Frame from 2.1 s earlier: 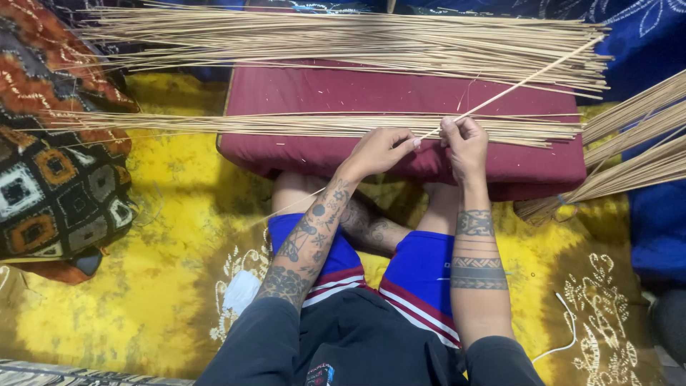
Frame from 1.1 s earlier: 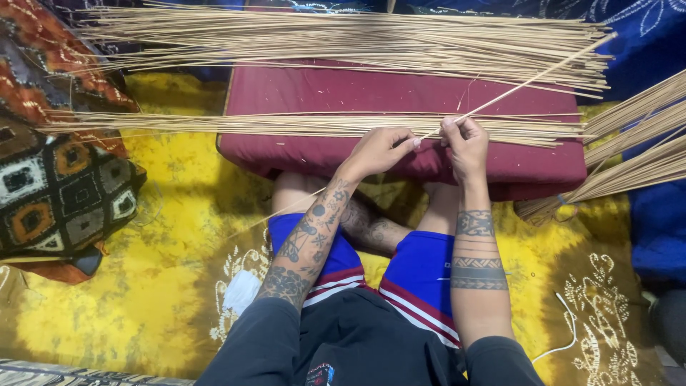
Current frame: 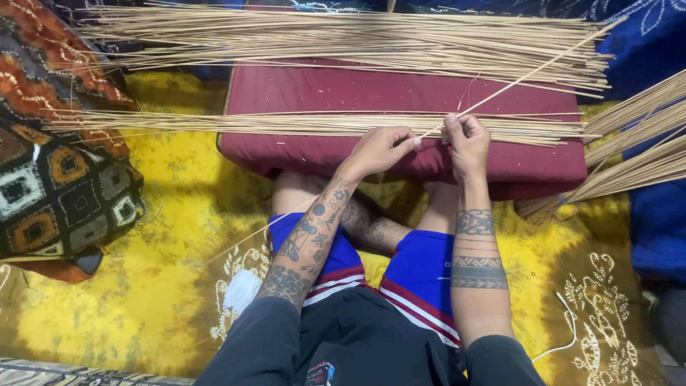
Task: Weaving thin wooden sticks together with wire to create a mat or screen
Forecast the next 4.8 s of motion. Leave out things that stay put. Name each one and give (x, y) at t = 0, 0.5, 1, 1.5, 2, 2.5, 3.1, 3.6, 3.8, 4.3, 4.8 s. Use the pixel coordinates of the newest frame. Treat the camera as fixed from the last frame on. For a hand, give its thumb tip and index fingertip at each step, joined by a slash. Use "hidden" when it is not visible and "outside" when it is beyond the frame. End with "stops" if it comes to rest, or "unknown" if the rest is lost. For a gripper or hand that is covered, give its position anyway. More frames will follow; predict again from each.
thin wooden stick: (427, 135) (431, 133) (432, 131) (438, 129) (441, 127) (444, 124) (447, 122) (452, 122) (453, 121) stops
right hand: (449, 114)/(447, 123) (450, 114)/(448, 121) (446, 117)/(444, 119) (445, 118)/(444, 123) (446, 118)/(444, 123) (444, 118)/(444, 125) (443, 122)/(440, 125) (448, 118)/(444, 124) (447, 116)/(442, 127) (434, 127)/(434, 124) (445, 117)/(444, 126)

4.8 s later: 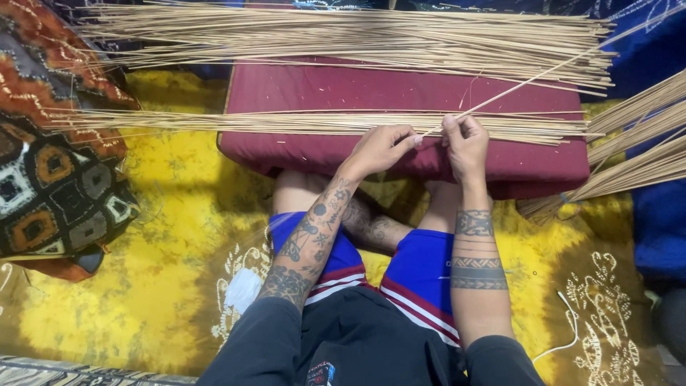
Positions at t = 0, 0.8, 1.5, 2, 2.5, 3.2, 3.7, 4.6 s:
thin wooden stick: (458, 118) (453, 130) (436, 128) (362, 109) (364, 114) hidden hidden hidden
left hand: (419, 138)/(422, 144) (407, 164)/(416, 152) (384, 155)/(389, 152) (277, 109)/(281, 109) (270, 125)/(271, 116) (362, 129)/(360, 108) stops
right hand: (446, 116)/(444, 125) (475, 114)/(474, 102) (458, 111)/(462, 110) (474, 108)/(477, 112) (457, 109)/(464, 112) (440, 126)/(443, 133) (438, 118)/(457, 100) (467, 121)/(464, 113)

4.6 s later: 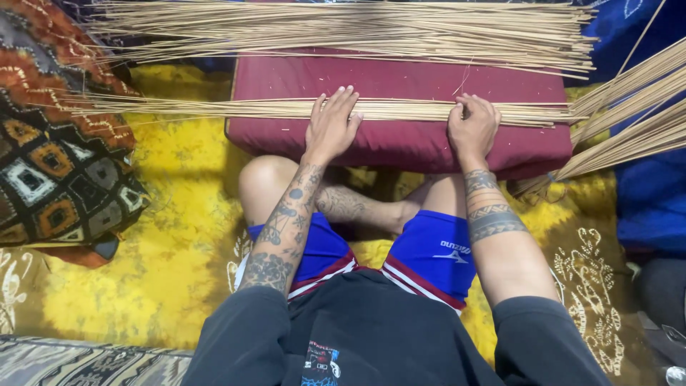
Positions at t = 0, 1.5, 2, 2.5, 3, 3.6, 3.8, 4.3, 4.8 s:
thin wooden stick: hidden hidden hidden hidden (385, 76) (336, 88) (332, 88) (320, 90) (311, 99)
left hand: (362, 116)/(358, 95) (360, 112)/(356, 97) (358, 111)/(358, 101) (358, 103)/(349, 115) (356, 81)/(355, 83) (344, 90)/(345, 92) (346, 91)/(345, 93) (294, 94)/(308, 88) (219, 85)/(198, 95)
right hand: (459, 107)/(457, 99) (459, 108)/(455, 103) (392, 89)/(389, 88) unknown

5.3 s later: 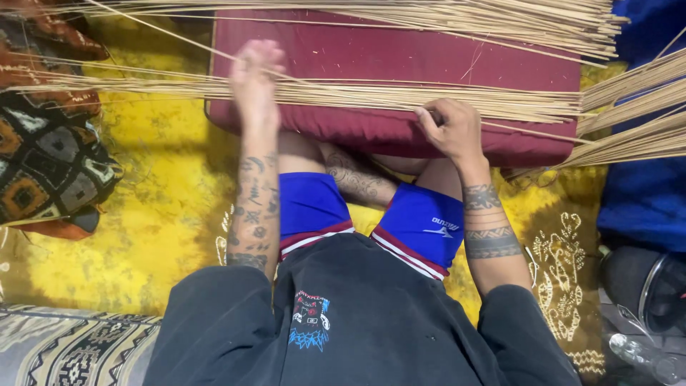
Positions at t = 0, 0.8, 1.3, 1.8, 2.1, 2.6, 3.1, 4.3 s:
thin wooden stick: (327, 89) (326, 87) (326, 89) (328, 85) (334, 94) (335, 95) (345, 78) (349, 75)
left hand: (256, 50)/(257, 44) (279, 66)/(283, 58) (289, 71)/(288, 62) (278, 68)/(279, 62) (279, 75)/(279, 68) (279, 77)/(279, 72) (302, 50)/(299, 39) (329, 65)/(327, 67)
right hand: (417, 109)/(423, 113) (393, 105)/(396, 109) (392, 106)/(395, 107) (391, 109)/(392, 106) (391, 110)/(393, 107) (390, 109)/(396, 110) (397, 97)/(402, 101) (403, 83)/(412, 96)

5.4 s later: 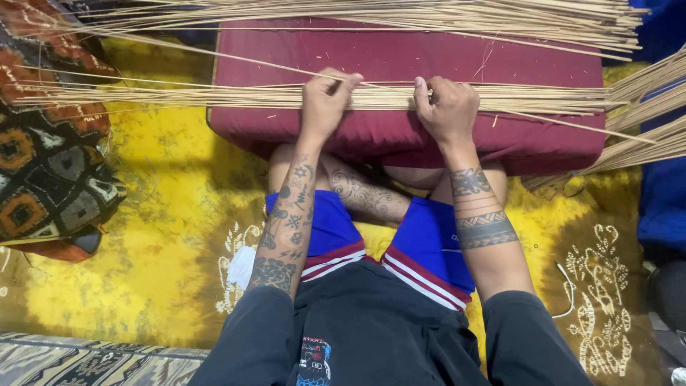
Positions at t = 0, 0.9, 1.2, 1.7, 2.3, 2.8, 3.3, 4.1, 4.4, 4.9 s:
thin wooden stick: (370, 85) (372, 82) (368, 83) (356, 78) (329, 71) (328, 69) (332, 71) (343, 69) stops
left hand: (349, 72)/(354, 74) (318, 62)/(326, 63) (320, 63)/(322, 70) (335, 67)/(335, 74) (324, 62)/(323, 62) (298, 59)/(296, 49) (325, 61)/(326, 60) (292, 59)/(299, 60) (304, 58)/(309, 59) (310, 59)/(314, 60)
right hand: (421, 78)/(432, 100) (424, 77)/(433, 102) (425, 77)/(432, 104) (424, 78)/(433, 105) (423, 79)/(432, 106) (413, 87)/(423, 101) (407, 91)/(418, 96) (536, 77)/(523, 71) (526, 71)/(513, 88) (520, 78)/(480, 105)

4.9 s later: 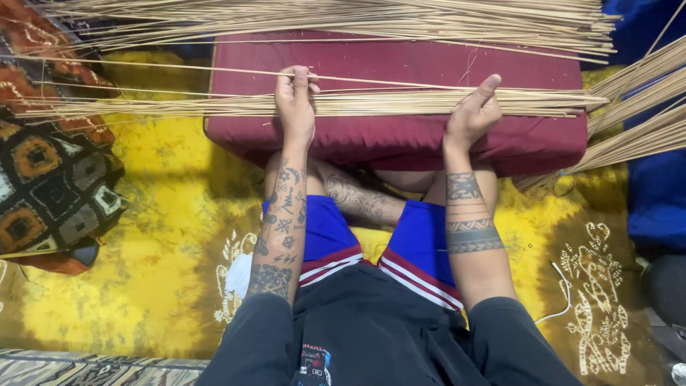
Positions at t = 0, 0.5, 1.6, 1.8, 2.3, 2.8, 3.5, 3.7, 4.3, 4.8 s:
thin wooden stick: (332, 78) (290, 78) hidden hidden hidden hidden hidden hidden hidden hidden
thin wooden stick: (343, 40) (343, 40) (343, 40) (343, 40) (343, 40) (329, 51) (325, 61) (335, 66) (361, 87) (382, 89)
left hand: (301, 70)/(305, 70) (290, 71)/(290, 63) (359, 96)/(347, 67) (373, 103)/(370, 85) (370, 104)/(370, 96) (368, 99)/(346, 57) (337, 83)/(317, 56) (349, 86)/(327, 55) (348, 92)/(343, 72) (344, 88)/(315, 52)
right hand: (499, 82)/(463, 109) (496, 102)/(461, 110) (419, 90)/(420, 94) (420, 88)/(420, 90) (412, 64)/(411, 35) (416, 58)/(409, 51) (400, 92)/(409, 95) (401, 95)/(408, 96) (396, 99)/(407, 103) (398, 99)/(407, 104)

